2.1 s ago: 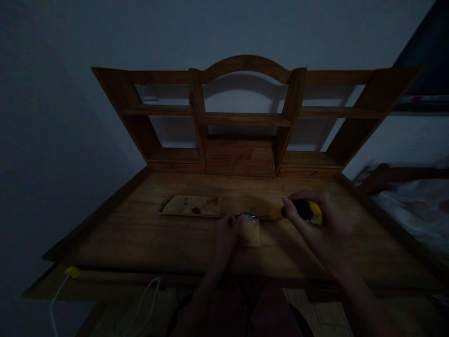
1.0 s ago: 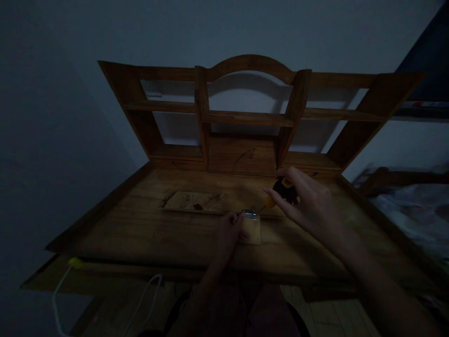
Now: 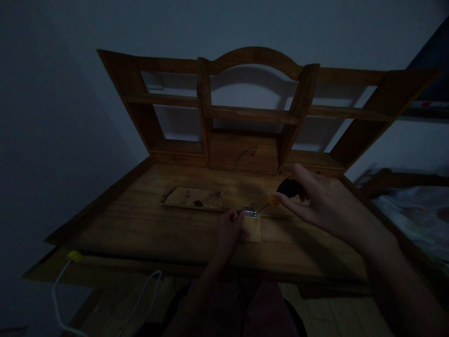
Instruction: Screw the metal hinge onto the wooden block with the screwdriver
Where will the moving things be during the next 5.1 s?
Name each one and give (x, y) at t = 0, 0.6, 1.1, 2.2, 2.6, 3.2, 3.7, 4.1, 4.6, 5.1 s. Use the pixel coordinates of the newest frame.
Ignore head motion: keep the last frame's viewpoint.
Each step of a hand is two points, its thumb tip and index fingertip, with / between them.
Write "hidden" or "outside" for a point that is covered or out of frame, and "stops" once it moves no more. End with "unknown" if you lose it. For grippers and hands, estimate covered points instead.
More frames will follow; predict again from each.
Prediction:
yellow and black screwdriver: (282, 194) (281, 199) (278, 191) (276, 188) stops
right hand: (281, 197)/(280, 175) (281, 204)/(276, 181) (279, 192)/(275, 176) (273, 186)/(270, 170) (275, 191)/(268, 173) (272, 187)/(267, 172) (273, 186)/(269, 175) (273, 182)/(274, 172) (274, 186)/(268, 173) (269, 182)/(272, 171)

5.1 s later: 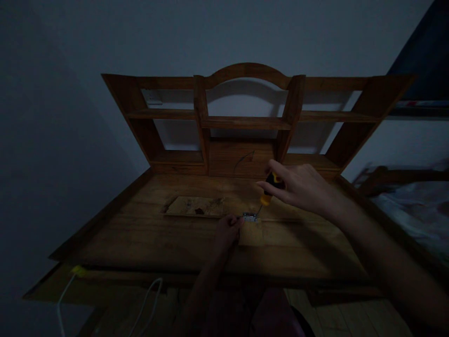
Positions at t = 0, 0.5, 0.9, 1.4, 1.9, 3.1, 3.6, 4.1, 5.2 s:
yellow and black screwdriver: (270, 190) (270, 191) (275, 191) (276, 197) (277, 196) (332, 199) (353, 227) (356, 231) (350, 230)
small wooden block: (250, 234) (250, 233) (250, 234) (250, 234) (250, 234) (251, 221) (250, 205) stops
left hand: (244, 219)/(232, 226) (244, 219)/(232, 226) (243, 219)/(232, 227) (243, 220)/(233, 227) (243, 220)/(233, 227) (243, 225)/(241, 211) (247, 201)/(240, 206) (250, 200)/(247, 206) (249, 197)/(246, 194)
right hand: (265, 187)/(267, 176) (266, 189)/(262, 175) (269, 188)/(271, 176) (276, 199)/(271, 186) (276, 199)/(273, 190) (340, 193)/(352, 184) (366, 224)/(377, 217) (368, 229)/(378, 221) (362, 227)/(371, 222)

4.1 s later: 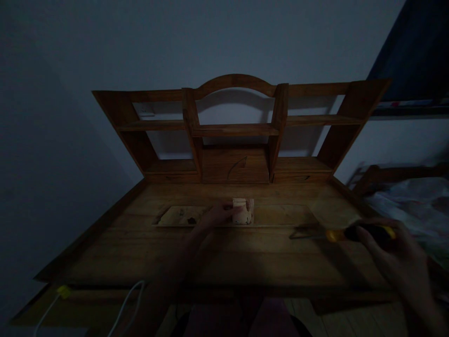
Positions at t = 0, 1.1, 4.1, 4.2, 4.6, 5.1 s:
yellow and black screwdriver: (347, 233) (341, 233) (324, 236) stops
small wooden block: (243, 212) (243, 211) hidden hidden (244, 242) (242, 236)
left hand: (242, 207)/(240, 212) (242, 203)/(240, 200) unknown
right hand: (358, 231)/(367, 223) (352, 229)/(361, 224) (337, 229)/(340, 229) stops

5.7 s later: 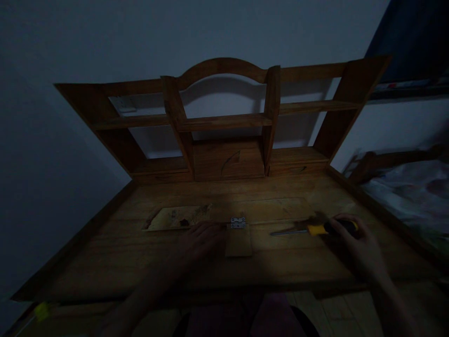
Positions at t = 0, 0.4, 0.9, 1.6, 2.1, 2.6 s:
yellow and black screwdriver: (321, 228) (331, 250) (387, 246) (374, 226) (380, 230) (388, 239)
small wooden block: (239, 242) (239, 242) (239, 242) (239, 242) (239, 240) (242, 260)
long wooden plank: (231, 212) (231, 212) (230, 214) (228, 213) (227, 211) (220, 208)
left hand: (213, 244)/(227, 235) (215, 229)/(218, 201) (222, 227)/(223, 203) (224, 225)/(223, 204) (224, 224)/(222, 202) (224, 222)/(224, 196)
right hand: (332, 223)/(334, 219) (341, 262)/(334, 243) (405, 268)/(409, 250) (375, 239)/(378, 228) (383, 249)/(395, 233) (386, 275)/(393, 255)

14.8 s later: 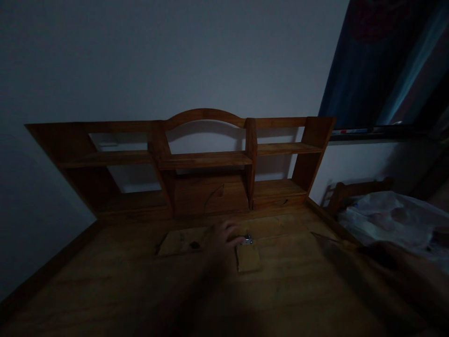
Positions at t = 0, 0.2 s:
left hand: (242, 238)/(242, 227) (246, 237)/(246, 235)

